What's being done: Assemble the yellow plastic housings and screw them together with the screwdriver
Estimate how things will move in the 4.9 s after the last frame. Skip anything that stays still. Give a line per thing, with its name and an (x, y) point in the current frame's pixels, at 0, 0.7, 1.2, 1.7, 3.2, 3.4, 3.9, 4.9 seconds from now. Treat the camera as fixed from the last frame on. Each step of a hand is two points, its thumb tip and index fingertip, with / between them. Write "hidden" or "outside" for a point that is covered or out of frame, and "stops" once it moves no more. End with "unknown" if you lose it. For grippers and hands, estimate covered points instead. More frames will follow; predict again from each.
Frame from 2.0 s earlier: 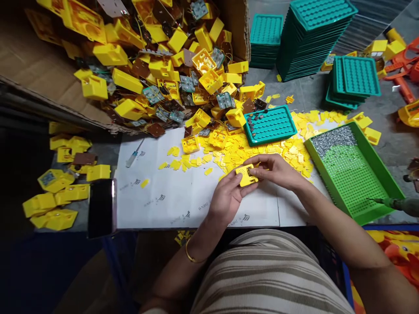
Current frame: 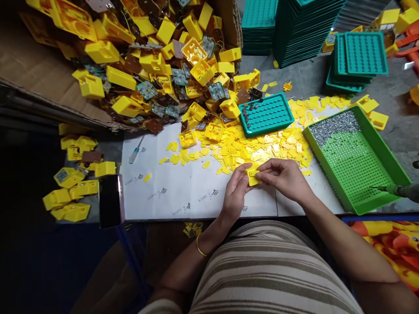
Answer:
yellow plastic housing: (253, 177) (251, 178) (265, 179) (310, 189) (314, 187) (315, 187) (316, 189) hidden
electric screwdriver: (407, 192) (407, 192) (407, 192) hidden outside outside outside outside
small flat yellow cover: (254, 174) (252, 175) (267, 177) (312, 187) (316, 185) (317, 185) (318, 186) hidden
left hand: (248, 174)/(250, 167) (250, 176)/(249, 169) (266, 173)/(262, 165) (316, 184)/(309, 181) (321, 181)/(319, 181) (321, 181)/(320, 181) (326, 182)/(322, 184) unknown

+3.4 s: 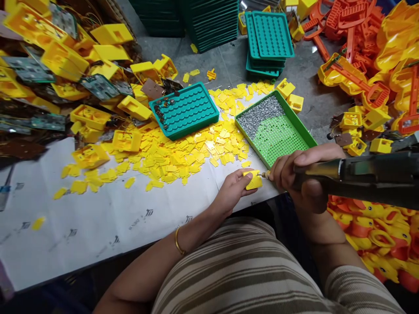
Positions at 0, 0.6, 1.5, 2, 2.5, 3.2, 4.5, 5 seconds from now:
yellow plastic housing: (92, 156) (92, 156) (92, 156) (93, 155) (52, 126) (165, 215) hidden (162, 199)
electric screwdriver: (357, 177) (353, 176) (342, 157) stops
right hand: (302, 189)/(304, 165) (284, 186)/(290, 176) unknown

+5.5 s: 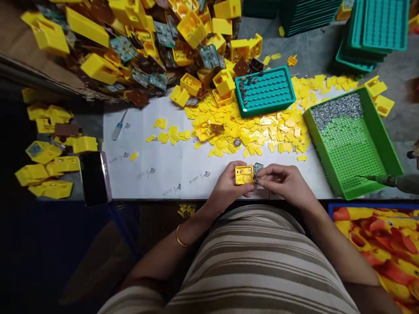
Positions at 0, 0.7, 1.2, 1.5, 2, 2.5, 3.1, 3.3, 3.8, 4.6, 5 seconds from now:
yellow plastic housing: (244, 175) (255, 176) (262, 175) (260, 171) (257, 172) (253, 175) (254, 190) (255, 193) (255, 188) (259, 174) (260, 177)
small circuit board with wired speaker: (258, 171) (259, 165) (255, 152) (248, 150) (252, 156) (248, 158) (259, 167) (260, 171) (271, 166) (266, 182) (260, 190)
left hand: (258, 187)/(247, 167) (257, 183)/(258, 170) (263, 184)/(262, 158) (261, 179)/(258, 155) (258, 180)/(258, 163) (260, 184)/(256, 163) (263, 189)/(265, 183) (265, 185)/(265, 188) (262, 183)/(263, 183) (254, 176)/(259, 160) (258, 176)/(262, 165)
right hand: (257, 182)/(257, 178) (260, 167)/(260, 163) (265, 163)/(266, 158) (264, 175)/(264, 171) (260, 179)/(262, 178) (263, 186)/(254, 184) (258, 168)/(253, 158) (260, 168)/(255, 166) (263, 171)/(262, 163) (268, 187)/(262, 183) (264, 194)/(258, 189)

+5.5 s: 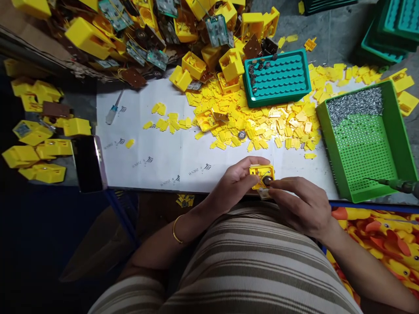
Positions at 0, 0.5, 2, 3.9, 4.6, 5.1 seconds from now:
yellow plastic housing: (262, 176) (261, 176) (257, 173) (298, 172) (308, 172) (308, 172)
electric screwdriver: (406, 187) (406, 187) (406, 187) hidden outside outside
small circuit board with wired speaker: (265, 193) (265, 197) (264, 184) (298, 172) (308, 172) (308, 172)
left hand: (264, 178)/(268, 165) (263, 178)/(267, 164) (259, 185)/(262, 162) (307, 171)/(298, 162) (319, 171)/(306, 163) (320, 171)/(307, 163)
right hand: (277, 199)/(266, 193) (280, 195)/(264, 189) (276, 191)/(263, 184) unknown

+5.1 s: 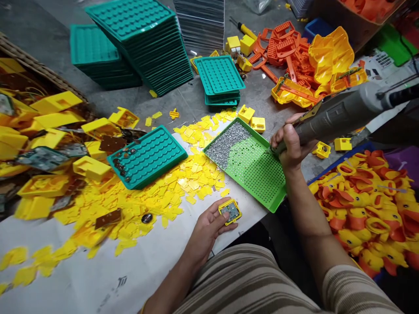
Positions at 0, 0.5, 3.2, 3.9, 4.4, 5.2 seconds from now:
yellow plastic housing: (230, 212) (230, 213) (190, 254) (159, 270) (143, 261) (133, 245)
electric screwdriver: (334, 115) (333, 119) (299, 181) stops
left hand: (232, 210)/(230, 199) (232, 210)/(230, 198) (181, 263)/(187, 229) (158, 283)/(166, 246) (138, 272)/(150, 233) (133, 252)/(133, 232)
right hand: (285, 124)/(288, 124) (285, 126)/(287, 124) (175, 195)/(172, 176) (125, 159)/(127, 155) (130, 159)/(127, 159) (144, 241)/(150, 244)

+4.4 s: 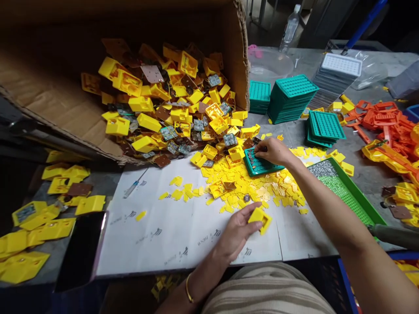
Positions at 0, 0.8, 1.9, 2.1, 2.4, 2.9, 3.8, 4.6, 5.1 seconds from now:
yellow plastic housing: (260, 220) (255, 206) (250, 209) (250, 209) (245, 209) (243, 204) (247, 208) (254, 216) (258, 228)
left hand: (265, 223)/(260, 204) (261, 209)/(254, 198) (256, 212)/(250, 199) (257, 214)/(251, 200) (250, 212)/(246, 201) (244, 206)/(241, 195) (252, 209)/(250, 198) (256, 215)/(251, 207) (261, 228)/(251, 215)
right hand: (257, 153)/(256, 153) (261, 207)/(261, 211) (260, 210)/(257, 212) (260, 211)/(258, 214) (253, 209)/(253, 207) (256, 167)/(254, 167) (253, 210)/(256, 211) (262, 221)/(254, 206) (260, 185)/(255, 184)

